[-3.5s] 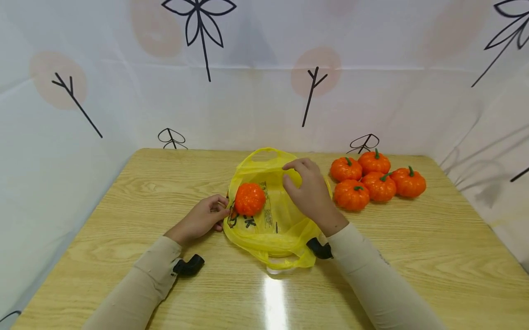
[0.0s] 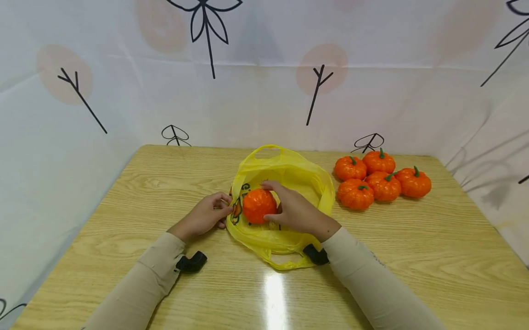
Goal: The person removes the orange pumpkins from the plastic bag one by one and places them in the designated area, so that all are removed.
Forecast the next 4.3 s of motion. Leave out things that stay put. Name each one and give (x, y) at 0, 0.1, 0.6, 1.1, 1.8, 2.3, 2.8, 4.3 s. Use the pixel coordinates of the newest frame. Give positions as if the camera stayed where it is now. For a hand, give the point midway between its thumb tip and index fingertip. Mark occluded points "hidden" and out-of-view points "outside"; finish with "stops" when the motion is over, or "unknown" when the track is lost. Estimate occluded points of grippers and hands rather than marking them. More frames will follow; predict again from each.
small orange pumpkin: (259, 206) (259, 206) (256, 212) (258, 217) (266, 220) (281, 213) (297, 214) (336, 215)
right hand: (269, 203) (268, 203) (264, 209) (263, 212) (274, 219) (287, 212) (305, 212) (350, 216)

